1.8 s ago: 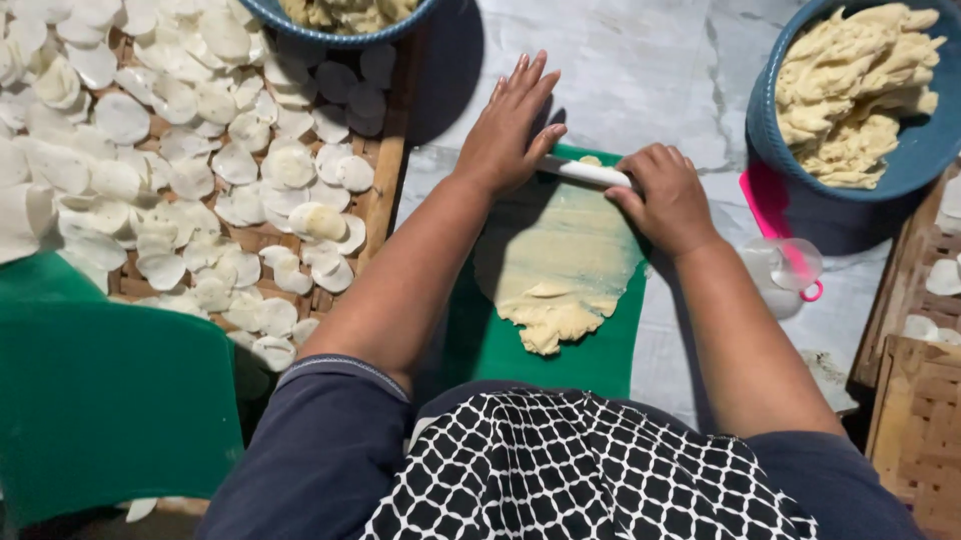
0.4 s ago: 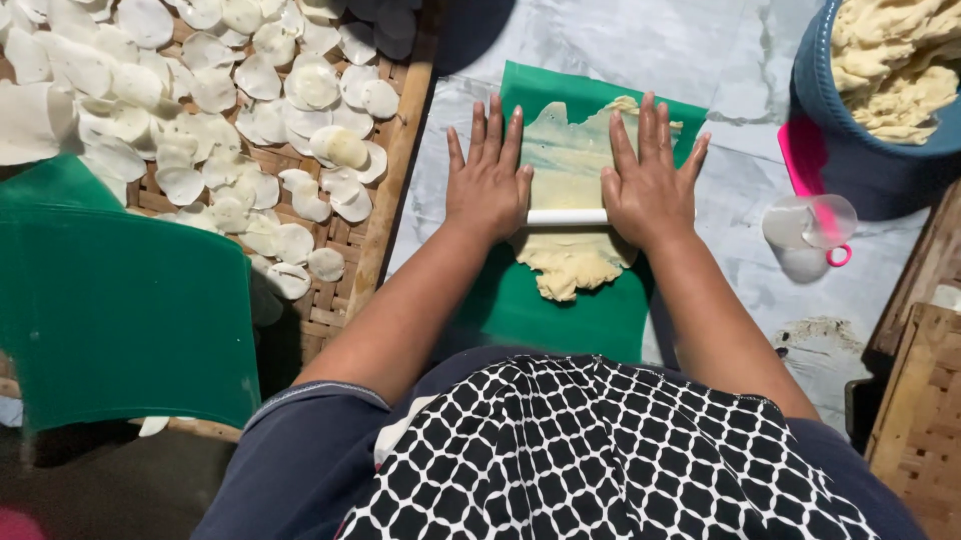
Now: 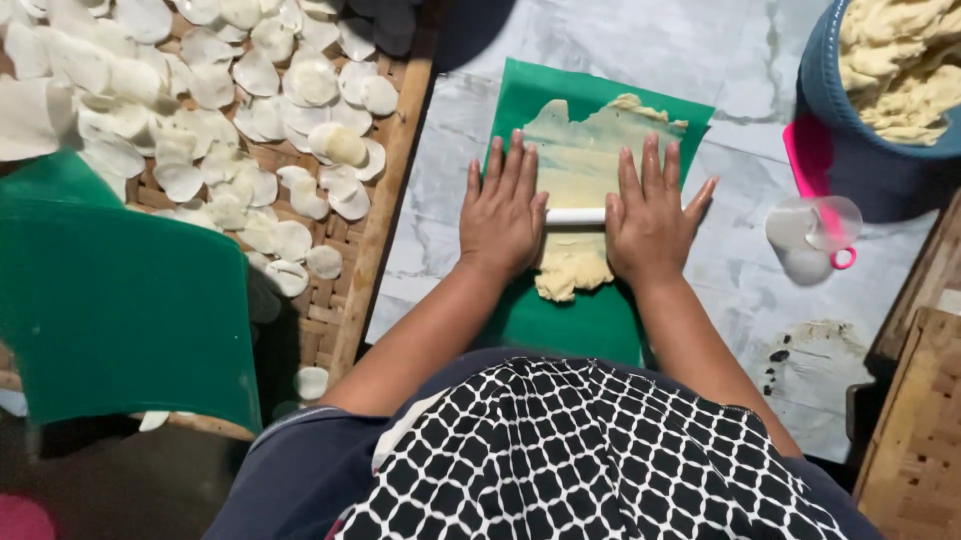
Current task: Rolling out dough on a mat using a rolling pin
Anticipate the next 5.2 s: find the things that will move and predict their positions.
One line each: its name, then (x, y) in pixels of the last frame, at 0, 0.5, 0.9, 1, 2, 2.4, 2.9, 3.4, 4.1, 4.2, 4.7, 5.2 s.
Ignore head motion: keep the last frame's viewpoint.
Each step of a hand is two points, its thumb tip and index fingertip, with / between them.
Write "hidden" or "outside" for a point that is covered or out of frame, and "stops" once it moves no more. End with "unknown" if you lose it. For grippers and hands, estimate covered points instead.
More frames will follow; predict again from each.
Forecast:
white rolling pin: (578, 216) (584, 200) (576, 197) (576, 199) (580, 166) (580, 158) (579, 163) (583, 114) (576, 102) (574, 110) (612, 106) (645, 219)
left hand: (549, 195)/(533, 148) (539, 132)/(520, 81) (542, 176)/(527, 120) (540, 179)/(529, 126) (584, 285)/(591, 233) (589, 288)/(587, 243) (592, 286)/(585, 247) (591, 288)/(588, 241) (595, 287)/(585, 245) (597, 288)/(582, 245) (604, 307)/(598, 276) (588, 324)/(585, 273)
right hand: (608, 194)/(623, 148) (613, 158)/(626, 94) (614, 167)/(648, 113) (616, 174)/(644, 123) (628, 114)/(645, 55) (577, 130)/(583, 65) (571, 149)/(601, 88) (573, 56)/outside (599, 136)/(615, 110) (619, 163)/(620, 121) (661, 166)/(679, 148) (676, 305)/(686, 273)

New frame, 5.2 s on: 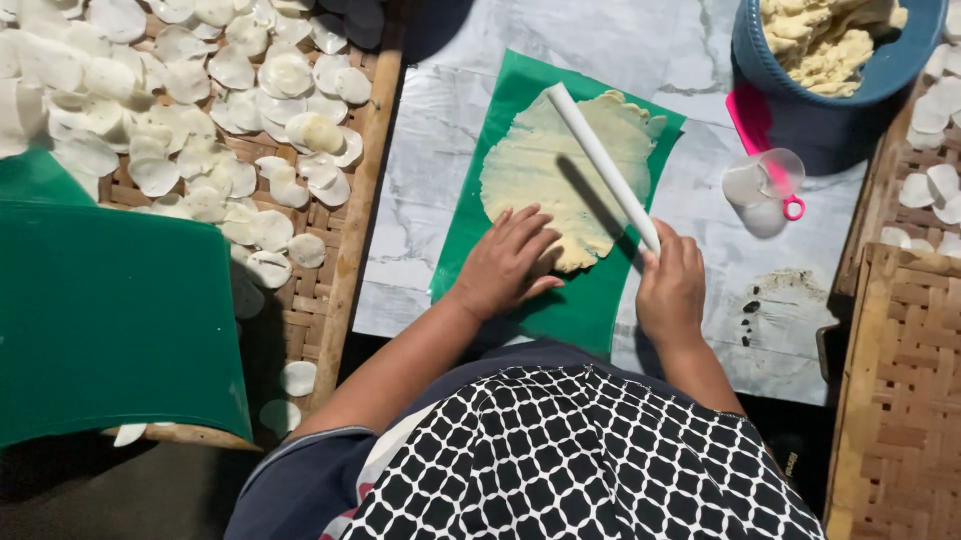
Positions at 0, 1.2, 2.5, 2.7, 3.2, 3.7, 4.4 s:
white rolling pin: (611, 177) (587, 224) (609, 202) (610, 202) (615, 189) (595, 170) (569, 125)
left hand: (569, 283)/(561, 233) (618, 159)/(606, 105) (612, 234)/(599, 176) (591, 257)/(593, 211) (591, 255)/(593, 212) (583, 247)/(581, 206) (559, 249)/(580, 229)
right hand: (649, 256)/(654, 224) (645, 246)/(684, 220) (657, 228)/(669, 229) (616, 186)/(655, 160) (631, 168)/(675, 126) (675, 174)/(675, 167) (626, 103)/(630, 60)

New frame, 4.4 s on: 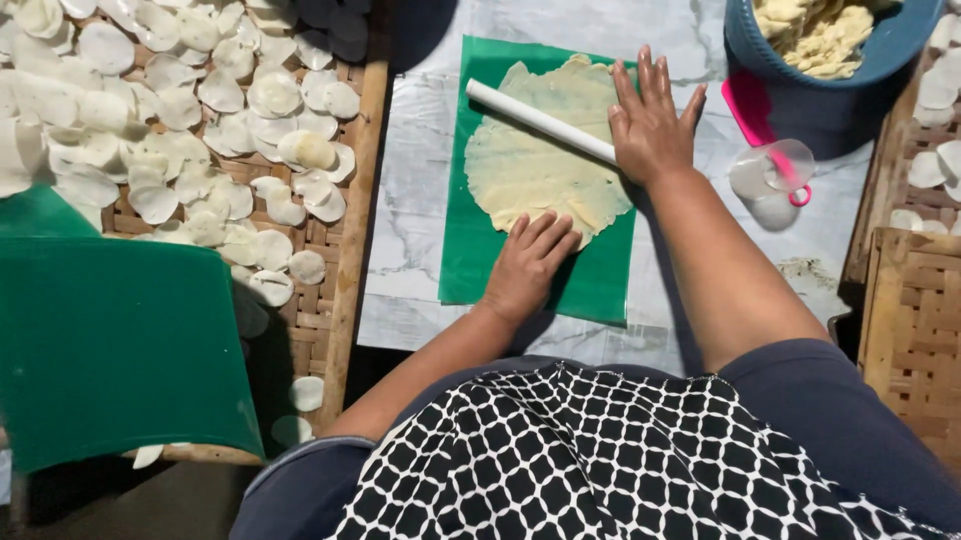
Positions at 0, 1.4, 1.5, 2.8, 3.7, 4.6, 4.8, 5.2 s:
white rolling pin: (560, 131) (662, 152) (623, 226) (547, 83) (573, 53) (577, 191) (643, 156) (640, 139)
green plastic mat: (542, 181) (549, 174) (559, 187) (566, 210) stops
flattened sheet of dough: (548, 154) (578, 191) (573, 214) (565, 210) (572, 223) (561, 250) (559, 240) (559, 240)
left hand: (557, 255)/(577, 235) (509, 190)/(521, 150) (520, 177)/(545, 136) (499, 24)/outside (546, 168)/(541, 104) (577, 134)/(583, 112) (589, 169)/(590, 119) (497, 115)/(476, 67)
right hand: (616, 105)/(618, 61) (649, 228)/(663, 223) (606, 293)/(624, 289) (554, 34)/outside (580, 116)/(596, 102) (603, 209)/(580, 180) (618, 204)/(604, 191) (647, 165)/(655, 143)

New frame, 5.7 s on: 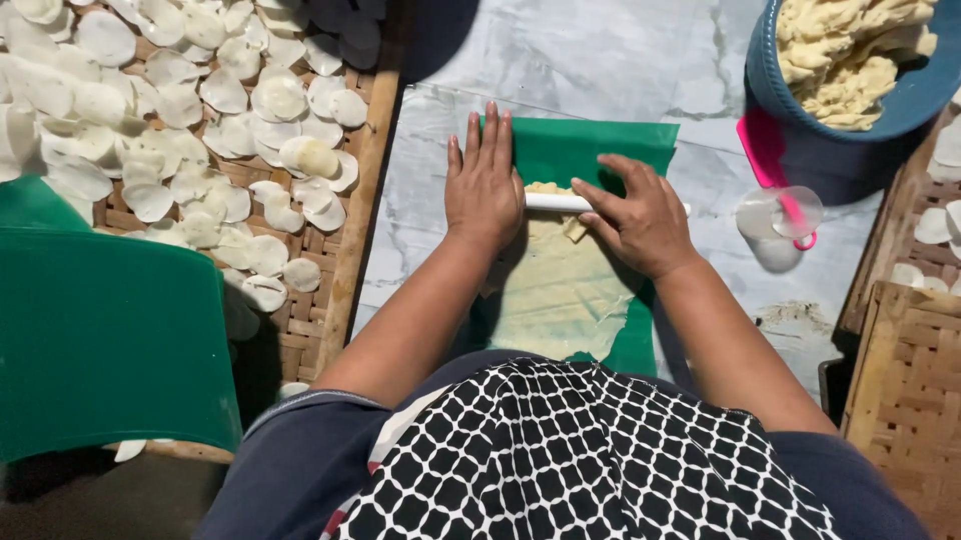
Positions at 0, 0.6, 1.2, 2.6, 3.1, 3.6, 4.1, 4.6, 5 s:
white rolling pin: (586, 204) (579, 179) (578, 178) (577, 203) (576, 206) (581, 194) (572, 205) (568, 216) (567, 200)
left hand: (510, 174)/(505, 112) (524, 112)/(509, 55) (533, 116)/(519, 57) (536, 160)/(530, 100) (533, 165)/(527, 110) (561, 112)/(546, 57) (503, 206)/(506, 178) (529, 191)/(501, 182) (530, 177)/(519, 125)
right hand: (583, 215)/(577, 183) (593, 145)/(602, 90) (623, 143)/(632, 149) (633, 192)/(659, 149) (622, 212)/(645, 173) (627, 159)/(659, 111) (625, 235)/(625, 207) (608, 239)/(614, 214) (616, 206)/(629, 188)

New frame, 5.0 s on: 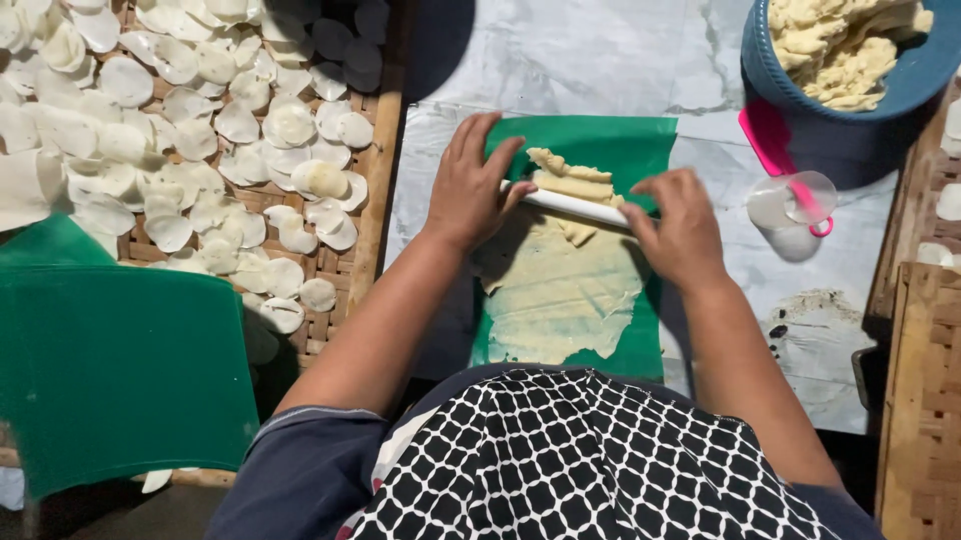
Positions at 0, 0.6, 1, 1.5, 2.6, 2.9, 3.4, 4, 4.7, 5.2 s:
white rolling pin: (574, 207) (567, 229) (568, 231) (571, 248) (585, 264) (603, 234) (621, 195) (616, 182) (580, 236) (594, 255)
green plastic mat: (574, 246) (574, 246) (574, 246) (574, 246) (574, 246) (574, 246) (574, 246) (574, 246) (574, 246) (555, 252)
flattened sheet of dough: (562, 262) (562, 262) (562, 262) (562, 262) (562, 262) (562, 262) (562, 262) (562, 262) (562, 262) (539, 264)
left hand: (535, 187)/(521, 137) (534, 232)/(517, 206) (516, 185)/(490, 137) (515, 165)/(486, 118) (548, 254)/(552, 240) (575, 202)/(580, 153) (603, 148)/(596, 85) (579, 277)/(575, 224) (566, 290)/(558, 243) (542, 314)/(556, 259)
right hand: (623, 209)/(635, 190) (607, 250)/(607, 229) (627, 204)/(658, 158) (643, 187)/(664, 154) (622, 293)/(626, 268) (626, 255)/(653, 216) (665, 188)/(685, 155) (608, 123)/(633, 82) (564, 248)/(593, 205) (590, 271)/(593, 243)

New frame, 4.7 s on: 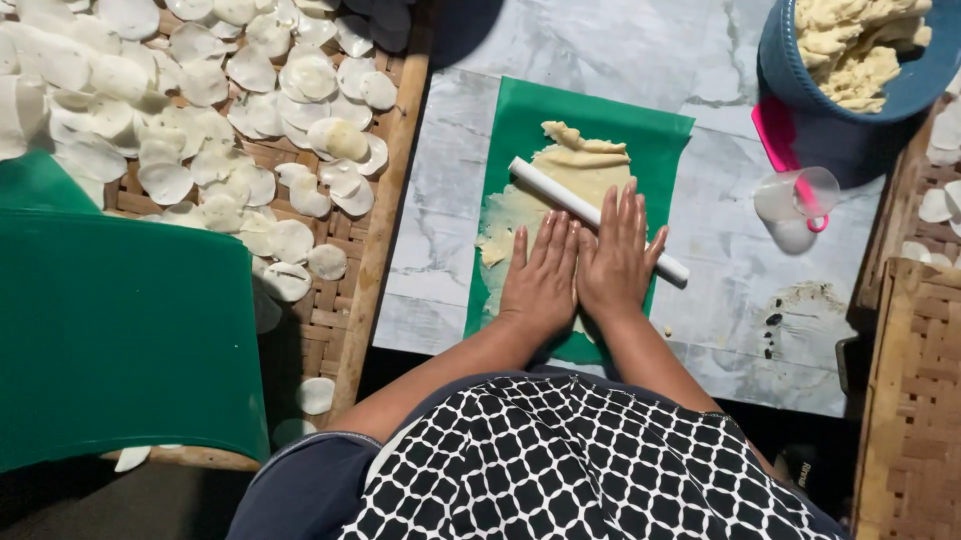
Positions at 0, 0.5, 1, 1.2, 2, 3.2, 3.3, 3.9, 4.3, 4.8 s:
white rolling pin: (599, 220) (609, 241) (638, 227) (624, 218) (619, 208) (621, 243) (619, 243) (616, 234) (612, 201) (607, 185)
green plastic mat: (577, 222) (566, 237) (545, 239) (532, 235) stops
flattened sheet of dough: (559, 233) (551, 246) (526, 236) (515, 230) stops
left hand: (580, 274)/(575, 227) (556, 297)/(574, 242) (566, 223)/(566, 188) (565, 191)/(542, 150) (555, 176)/(536, 127) (563, 220)/(552, 169) (559, 221)/(547, 169) (598, 296)/(607, 277) (592, 296)/(611, 264) (592, 292)/(605, 271)
right hand: (582, 232)/(614, 190) (604, 257)/(609, 229) (633, 227)/(618, 216) (619, 214)/(614, 174) (623, 194)/(653, 140) (637, 241)/(658, 196) (642, 240)/(652, 200) (564, 220)/(571, 173) (569, 138)/(584, 84) (567, 110)/(586, 60)

